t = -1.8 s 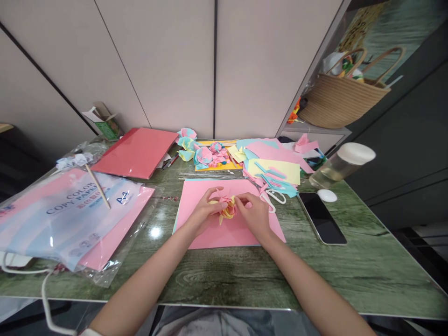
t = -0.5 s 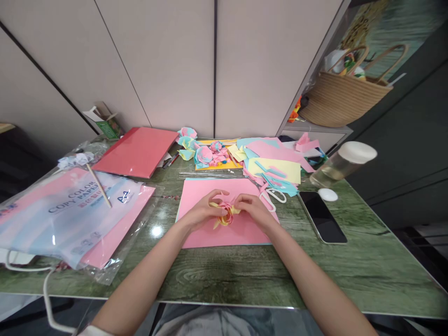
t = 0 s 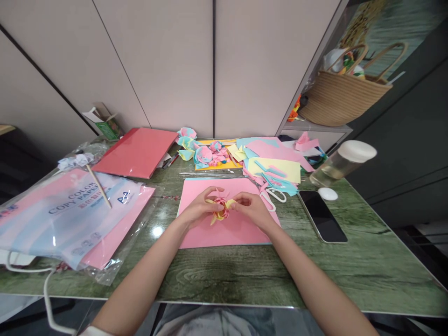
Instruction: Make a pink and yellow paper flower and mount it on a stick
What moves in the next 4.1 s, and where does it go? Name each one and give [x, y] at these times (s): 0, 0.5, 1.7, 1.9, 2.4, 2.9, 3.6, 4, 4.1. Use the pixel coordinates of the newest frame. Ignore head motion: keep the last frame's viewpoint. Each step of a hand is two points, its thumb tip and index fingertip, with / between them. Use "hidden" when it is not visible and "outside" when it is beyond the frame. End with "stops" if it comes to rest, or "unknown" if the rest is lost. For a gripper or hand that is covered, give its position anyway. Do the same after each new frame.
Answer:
left hand: [224, 207]/[224, 191] [225, 208]/[223, 190] [229, 214]/[228, 189] [229, 214]/[228, 189] [225, 211]/[223, 185] [228, 212]/[225, 185] [223, 206]/[216, 182] stops

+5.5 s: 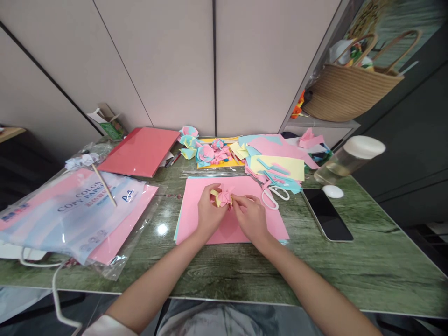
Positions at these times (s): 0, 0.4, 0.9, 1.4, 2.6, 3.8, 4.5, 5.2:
left hand: [227, 202]/[221, 186] [224, 199]/[217, 185] [225, 203]/[219, 185] [225, 202]/[222, 189] [225, 207]/[225, 187] [229, 203]/[224, 188] [224, 202]/[210, 181] [223, 202]/[218, 192]
right hand: [236, 201]/[229, 196] [236, 202]/[230, 198] [236, 205]/[236, 207] [233, 206]/[233, 210] [241, 196]/[241, 195] [239, 193]/[240, 195] [235, 197]/[234, 197] [232, 199]/[231, 199]

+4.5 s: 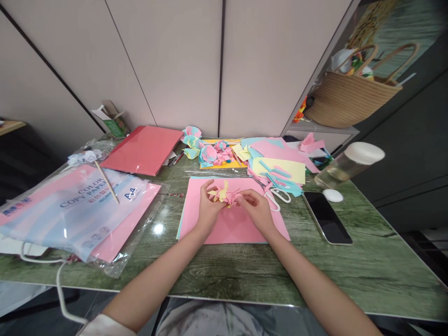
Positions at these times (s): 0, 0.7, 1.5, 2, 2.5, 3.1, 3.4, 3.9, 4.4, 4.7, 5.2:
left hand: [228, 202]/[215, 182] [227, 203]/[221, 193] stops

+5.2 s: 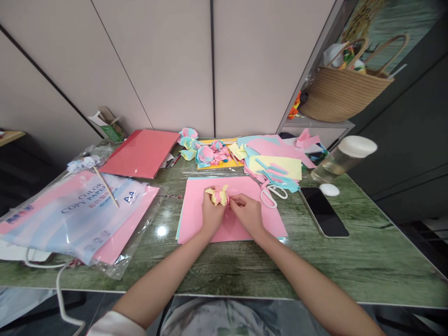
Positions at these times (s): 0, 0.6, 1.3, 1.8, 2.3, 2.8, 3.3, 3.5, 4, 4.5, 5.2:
pink and yellow paper flower: [220, 197] [222, 200] [223, 206] [223, 209] [223, 208] [219, 195] [221, 198] stops
left hand: [225, 200]/[217, 190] [227, 205]/[227, 198] [228, 215]/[232, 205] [227, 219]/[231, 210] [228, 219]/[232, 208] [229, 201]/[224, 190] [230, 204]/[223, 192] [231, 205]/[224, 193] [227, 201]/[221, 192] [225, 201]/[220, 192] [226, 204]/[222, 198]
right hand: [231, 200]/[229, 200] [231, 204]/[226, 200] [229, 218]/[228, 216] [229, 220]/[226, 220] [226, 221]/[224, 220] [246, 191]/[243, 189] [236, 199]/[233, 195] [236, 200]/[233, 197] [235, 196]/[234, 196] [234, 196]/[232, 197] [233, 198]/[231, 201]

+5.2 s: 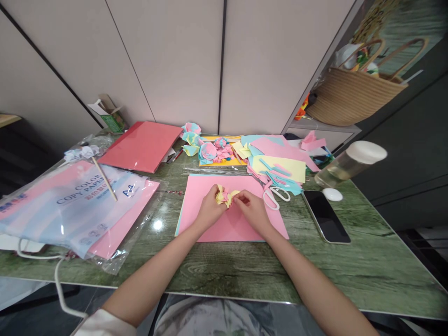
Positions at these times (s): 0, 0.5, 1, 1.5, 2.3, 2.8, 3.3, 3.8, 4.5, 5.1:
right hand: [236, 198]/[234, 201] [237, 197]/[234, 199] [237, 196]/[236, 198] [237, 194]/[235, 195] [235, 196]/[234, 194] [235, 197]/[234, 195] [236, 197]/[234, 195] [238, 200]/[236, 205] [237, 208]/[230, 204] [230, 211]/[218, 200]

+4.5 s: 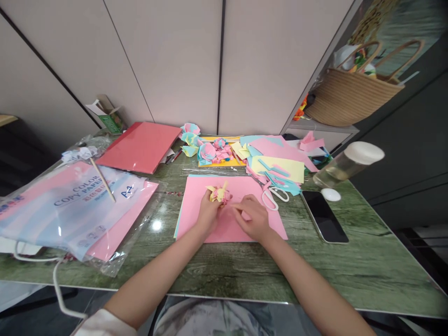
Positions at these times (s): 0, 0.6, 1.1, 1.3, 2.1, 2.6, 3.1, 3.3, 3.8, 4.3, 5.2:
left hand: [227, 200]/[222, 192] [227, 199]/[225, 193] [231, 206]/[231, 196] [231, 204]/[231, 191] [224, 198]/[226, 190] [228, 199]/[229, 194] [228, 201]/[228, 196] stops
right hand: [237, 209]/[229, 206] [229, 212]/[217, 201] [241, 195]/[240, 195] [238, 196]/[237, 197] [238, 195]/[237, 196] [237, 196]/[235, 197] [236, 199]/[234, 197] [237, 197]/[234, 197] [237, 197]/[235, 200] stops

